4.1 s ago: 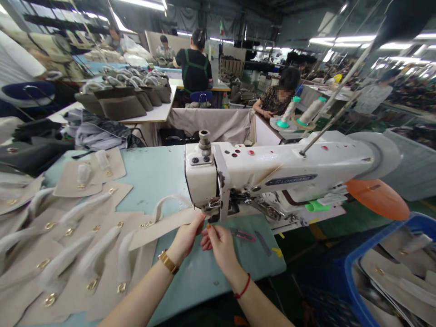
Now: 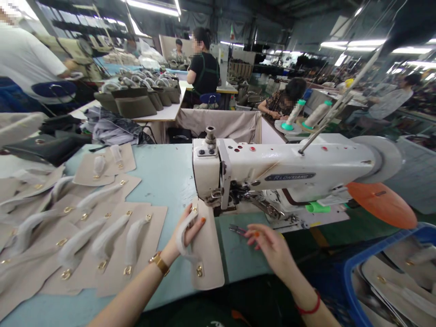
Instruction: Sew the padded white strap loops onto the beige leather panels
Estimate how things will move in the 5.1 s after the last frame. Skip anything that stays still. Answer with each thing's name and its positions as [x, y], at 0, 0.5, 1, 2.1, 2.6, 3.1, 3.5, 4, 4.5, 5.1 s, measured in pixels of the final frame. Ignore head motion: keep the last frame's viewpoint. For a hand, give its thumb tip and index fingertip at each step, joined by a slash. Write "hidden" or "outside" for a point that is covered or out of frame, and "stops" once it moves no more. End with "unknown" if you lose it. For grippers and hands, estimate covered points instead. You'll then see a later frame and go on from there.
beige leather panel with white strap: [203, 243] [201, 250] [199, 250] [179, 189] stops
beige leather panel with white strap: [134, 248] [134, 248] [134, 248] [134, 251] [165, 259] [181, 211] [183, 195] [183, 192] [184, 195] [182, 190]
left hand: [203, 218]/[196, 204] [204, 206]/[210, 202] [202, 205]/[207, 203] [144, 241]/[140, 249] [141, 264]/[146, 251] [179, 214]/[178, 210] [189, 196]/[186, 192] [190, 194]/[189, 192] [195, 210]/[194, 218] [194, 207]/[191, 215]
right hand: [255, 232]/[248, 228] [364, 134]/[370, 142] [364, 185]/[367, 191] [245, 249]/[238, 244] [180, 255]/[180, 264] [204, 230]/[203, 246] [207, 211]/[203, 224] [208, 211]/[203, 222] [205, 213]/[199, 223] [205, 209]/[197, 220]

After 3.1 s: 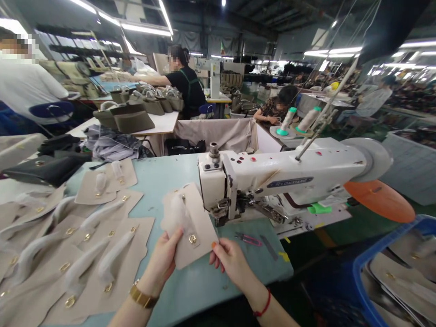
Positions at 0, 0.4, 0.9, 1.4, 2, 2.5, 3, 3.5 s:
beige leather panel with white strap: [187, 223] [187, 208] [187, 204] [188, 207] [186, 202] [184, 201] [183, 206] [184, 233]
left hand: [185, 226]/[183, 223] [193, 207]/[190, 204] [194, 206]/[193, 203] [201, 222]/[200, 230] [199, 218]/[197, 227] [200, 215]/[195, 225] [199, 223]/[196, 234] [210, 237]/[212, 248]
right hand: [211, 241]/[212, 258] [213, 221]/[209, 234] [214, 221]/[209, 233] [211, 223]/[205, 234] [210, 220]/[204, 232] [210, 218]/[203, 230] [210, 218]/[204, 231] [213, 220]/[217, 237]

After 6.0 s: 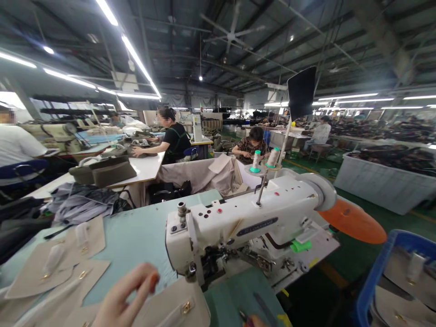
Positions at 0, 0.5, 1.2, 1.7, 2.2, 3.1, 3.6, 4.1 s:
beige leather panel with white strap: [174, 307] outside outside outside outside [143, 326] [142, 323] [143, 322]
left hand: [160, 283]/[168, 276] [183, 315]/[179, 285] [171, 286]/[181, 285] [189, 301]/[195, 285] [189, 298]/[195, 285] [180, 307]/[184, 289] [181, 304]/[185, 291] [182, 303]/[186, 289]

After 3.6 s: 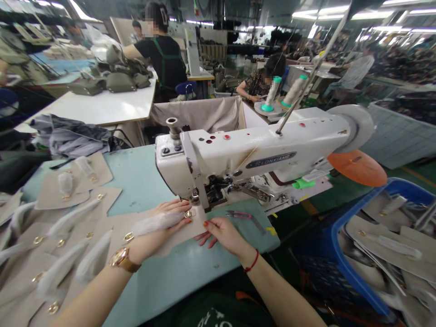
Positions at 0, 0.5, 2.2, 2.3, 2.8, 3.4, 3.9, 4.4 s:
beige leather panel with white strap: [157, 229] [157, 228] [159, 216] [159, 216] [168, 216] [165, 220] [162, 218] [171, 235]
right hand: [204, 221]/[199, 232] [204, 221]/[200, 233] [199, 203]/[197, 219] [199, 202]/[196, 218] [196, 202]/[196, 217] [203, 214]/[200, 228] [205, 225]/[201, 239] [207, 222]/[204, 232]

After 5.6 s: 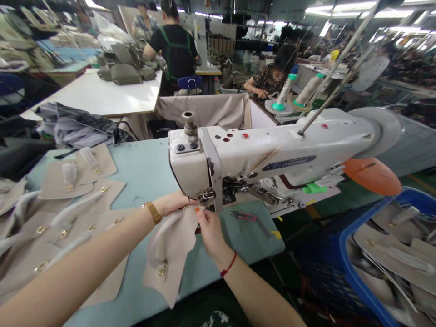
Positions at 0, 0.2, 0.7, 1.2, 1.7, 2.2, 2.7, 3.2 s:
beige leather panel with white strap: [173, 252] [181, 262] [210, 248] [206, 263] [208, 263] [203, 249] [200, 237] [195, 230]
left hand: [201, 200]/[195, 194] [204, 205]/[201, 205] [196, 203]/[199, 202] [208, 227]/[207, 222] [207, 228]/[205, 226] [206, 215]/[199, 208] [205, 206]/[200, 203] [202, 202]/[199, 192]
right hand: [196, 209]/[195, 222] [198, 209]/[200, 223] [205, 212]/[213, 223] [211, 232]/[211, 244] [214, 237]/[214, 248] [211, 226]/[215, 238] [208, 216]/[212, 229] [205, 210]/[203, 220]

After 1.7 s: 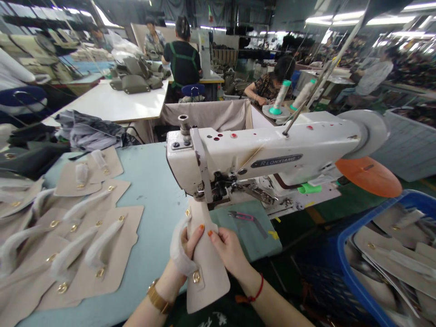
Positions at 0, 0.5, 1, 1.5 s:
beige leather panel with white strap: [204, 257] [199, 243] [196, 232] [193, 225]
left hand: [203, 224]/[203, 223] [203, 211]/[197, 205] [202, 203]/[198, 201] [200, 199]/[198, 190]
right hand: [210, 232]/[210, 244] [207, 222]/[212, 234] [205, 212]/[208, 225] [202, 207]/[200, 217]

